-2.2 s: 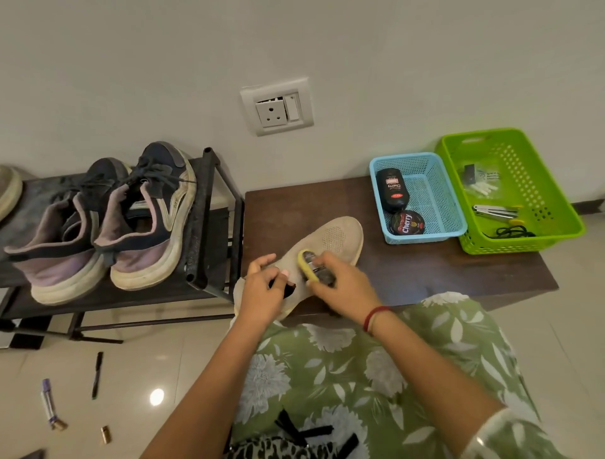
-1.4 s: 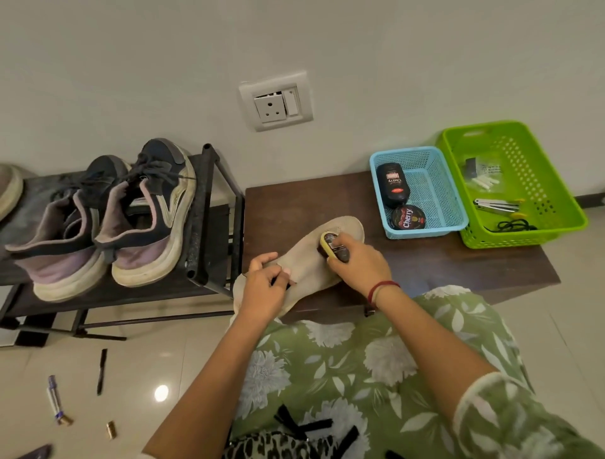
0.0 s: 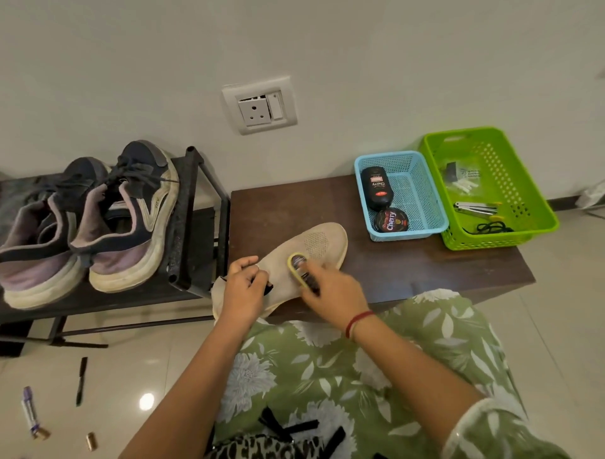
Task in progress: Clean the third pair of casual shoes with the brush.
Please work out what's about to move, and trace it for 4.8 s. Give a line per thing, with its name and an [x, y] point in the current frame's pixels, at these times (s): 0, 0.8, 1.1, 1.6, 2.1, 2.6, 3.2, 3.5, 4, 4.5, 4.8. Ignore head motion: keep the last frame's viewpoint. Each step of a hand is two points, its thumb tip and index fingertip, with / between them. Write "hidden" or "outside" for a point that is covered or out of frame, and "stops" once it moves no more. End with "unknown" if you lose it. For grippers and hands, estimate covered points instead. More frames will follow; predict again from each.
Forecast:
beige slip-on shoe: [281, 271] [279, 274] [278, 273] [279, 275] [280, 276] [280, 275] [279, 278] [288, 281] [292, 286] [292, 292] [290, 298]
yellow shoe brush with black bristles: [303, 273] [325, 264] [318, 276] [319, 277] [345, 259] [317, 264] [349, 247] [327, 250] [337, 276] [295, 307] [316, 299]
left hand: [260, 271]/[268, 285] [256, 274]/[264, 289] [257, 271]/[264, 288] [259, 271]/[266, 285] [261, 272]/[268, 289] [261, 264]/[263, 276] [266, 269]/[266, 278] [282, 283]/[278, 295] [278, 294]/[273, 307] [276, 297]/[273, 311] [273, 301]/[272, 317]
right hand: [301, 285]/[302, 267] [324, 273]/[325, 255] [320, 285]/[318, 266] [319, 290]/[317, 272] [343, 268]/[347, 251] [314, 275]/[316, 243] [344, 256]/[353, 243] [321, 257]/[332, 233] [334, 283]/[341, 260] [291, 319]/[292, 293] [307, 312]/[309, 287]

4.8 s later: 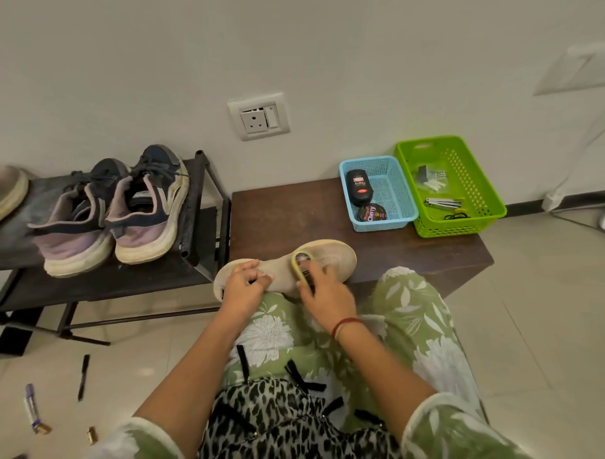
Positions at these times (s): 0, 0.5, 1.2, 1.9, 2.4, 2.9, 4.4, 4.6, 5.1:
beige slip-on shoe: [284, 271] [283, 275] [286, 276] [282, 279] [284, 278] [285, 280] [286, 260] [286, 259] [289, 253]
yellow shoe brush with black bristles: [305, 271] [331, 267] [351, 266] [316, 282] [347, 273] [360, 283] [322, 276] [320, 275] [338, 242]
left hand: [269, 275]/[268, 285] [267, 279]/[262, 293] [266, 278]/[264, 292] [263, 277]/[262, 285] [260, 274]/[260, 282] [262, 274]/[255, 290] [261, 292]/[255, 268] [250, 279]/[245, 244] [248, 264]/[241, 250]
right hand: [297, 280]/[300, 262] [326, 271]/[329, 252] [345, 271]/[353, 253] [314, 290]/[316, 269] [339, 281]/[349, 264] [344, 274]/[370, 272] [295, 270]/[309, 271] [293, 271]/[305, 270] [330, 239]/[347, 224]

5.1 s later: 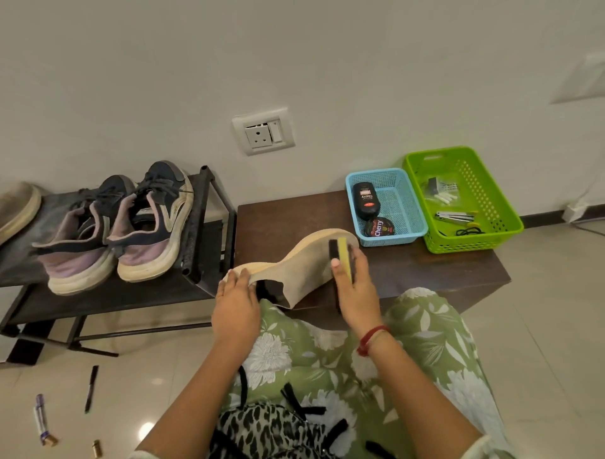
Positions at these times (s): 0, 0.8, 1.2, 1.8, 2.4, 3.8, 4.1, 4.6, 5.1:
beige slip-on shoe: [292, 271] [286, 280] [287, 282] [281, 281] [284, 278] [275, 277] [281, 277] stops
yellow shoe brush with black bristles: [341, 261] [345, 275] [333, 270] [298, 276] [347, 261] [290, 282] [281, 280] [320, 262] [283, 294]
left hand: [249, 283]/[243, 268] [250, 295]/[247, 278] [252, 295]/[251, 277] [246, 297]/[247, 280] [245, 295]/[245, 279] [240, 295]/[239, 281] [245, 293]/[245, 279] [247, 303]/[247, 284] [246, 293]/[244, 279]
right hand: [333, 259]/[351, 242] [339, 281]/[348, 257] [327, 277]/[336, 249] [292, 286]/[295, 255] [337, 267]/[350, 244] [283, 295]/[278, 264] [274, 296]/[274, 262] [316, 270]/[318, 242] [278, 310]/[280, 276]

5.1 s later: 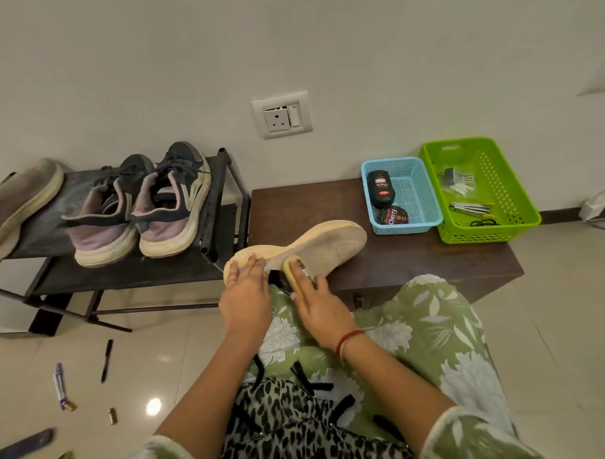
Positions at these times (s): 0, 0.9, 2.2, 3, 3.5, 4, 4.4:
beige slip-on shoe: [296, 259] [304, 261] [310, 267] [292, 288] [268, 248] [262, 249] [258, 260]
yellow shoe brush with black bristles: [299, 275] [294, 250] [280, 284] [279, 280] [261, 235] [269, 227] [265, 261]
left hand: [263, 273]/[261, 259] [268, 270]/[269, 254] [279, 284]/[242, 248] [255, 292]/[220, 260] [246, 279]/[215, 245] [269, 278]/[214, 248] [260, 286]/[198, 253]
right hand: [293, 291]/[296, 258] [279, 274]/[301, 231] [271, 299]/[268, 256] [269, 287]/[286, 251] [252, 244]/[261, 213] [267, 239]/[268, 213] [262, 269]/[265, 234]

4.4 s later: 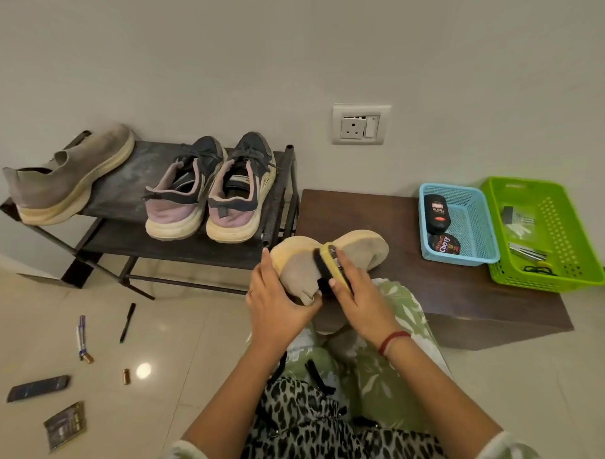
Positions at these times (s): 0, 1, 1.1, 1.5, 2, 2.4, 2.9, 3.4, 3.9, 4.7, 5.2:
beige slip-on shoe: [324, 266] [362, 265] [358, 265] [345, 261] [349, 261] [350, 260] [346, 260] [346, 259] [347, 258] [341, 257] [341, 259]
yellow shoe brush with black bristles: [333, 269] [356, 279] [345, 281] [365, 256] [387, 252] [368, 266] [363, 270] [369, 264] [399, 245] [385, 236] [385, 236]
left hand: [323, 292]/[266, 247] [357, 287]/[306, 247] [350, 290]/[301, 247] [347, 295]/[295, 247] [348, 299]/[297, 247] [346, 297]/[294, 245] [343, 294]/[291, 245] [343, 296]/[291, 245] [345, 295]/[292, 246] [335, 297]/[288, 246] [335, 297]/[288, 246]
right hand: [330, 276]/[336, 243] [355, 291]/[355, 252] [348, 289]/[345, 251] [364, 263]/[362, 233] [384, 257]/[383, 232] [370, 274]/[364, 247] [366, 277]/[355, 250] [372, 271]/[361, 248] [396, 252]/[400, 246] [386, 245]/[390, 240] [383, 245]/[386, 237]

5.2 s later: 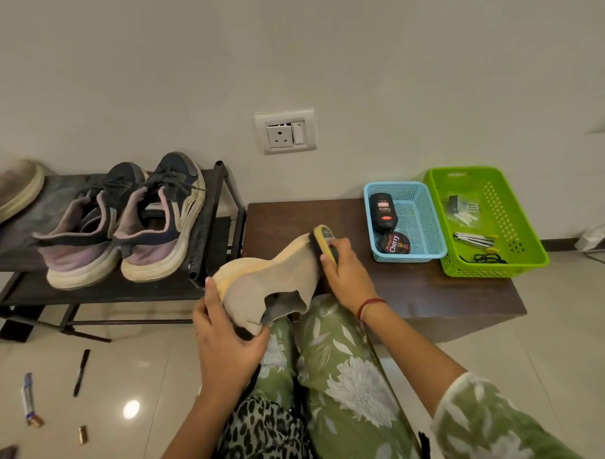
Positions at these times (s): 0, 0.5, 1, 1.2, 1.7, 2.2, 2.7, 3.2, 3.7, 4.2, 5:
beige slip-on shoe: [273, 282] [275, 283] [267, 292] [259, 300] [297, 253] [308, 251] [301, 254] [259, 266] [270, 283] [282, 289] [286, 288]
yellow shoe brush with black bristles: [326, 246] [331, 245] [242, 306] [250, 293] [326, 234] [329, 240] [313, 239] [281, 242] [253, 265] [300, 262] [354, 258]
left hand: [270, 326]/[213, 276] [276, 327]/[214, 276] [273, 329]/[185, 283] [277, 326]/[185, 278] [338, 264]/[252, 190] [349, 259]/[266, 181] [343, 253]/[250, 177] [294, 280]/[199, 199] [262, 316]/[209, 251] [282, 331]/[229, 262] [277, 323]/[227, 270]
right hand: [324, 256]/[329, 247] [327, 253]/[335, 244] [237, 323]/[236, 295] [247, 312]/[250, 283] [312, 250]/[318, 218] [322, 252]/[326, 220] [310, 246]/[312, 214] [282, 249]/[283, 230] [250, 272]/[252, 256] [296, 265]/[297, 256] [349, 262]/[352, 253]

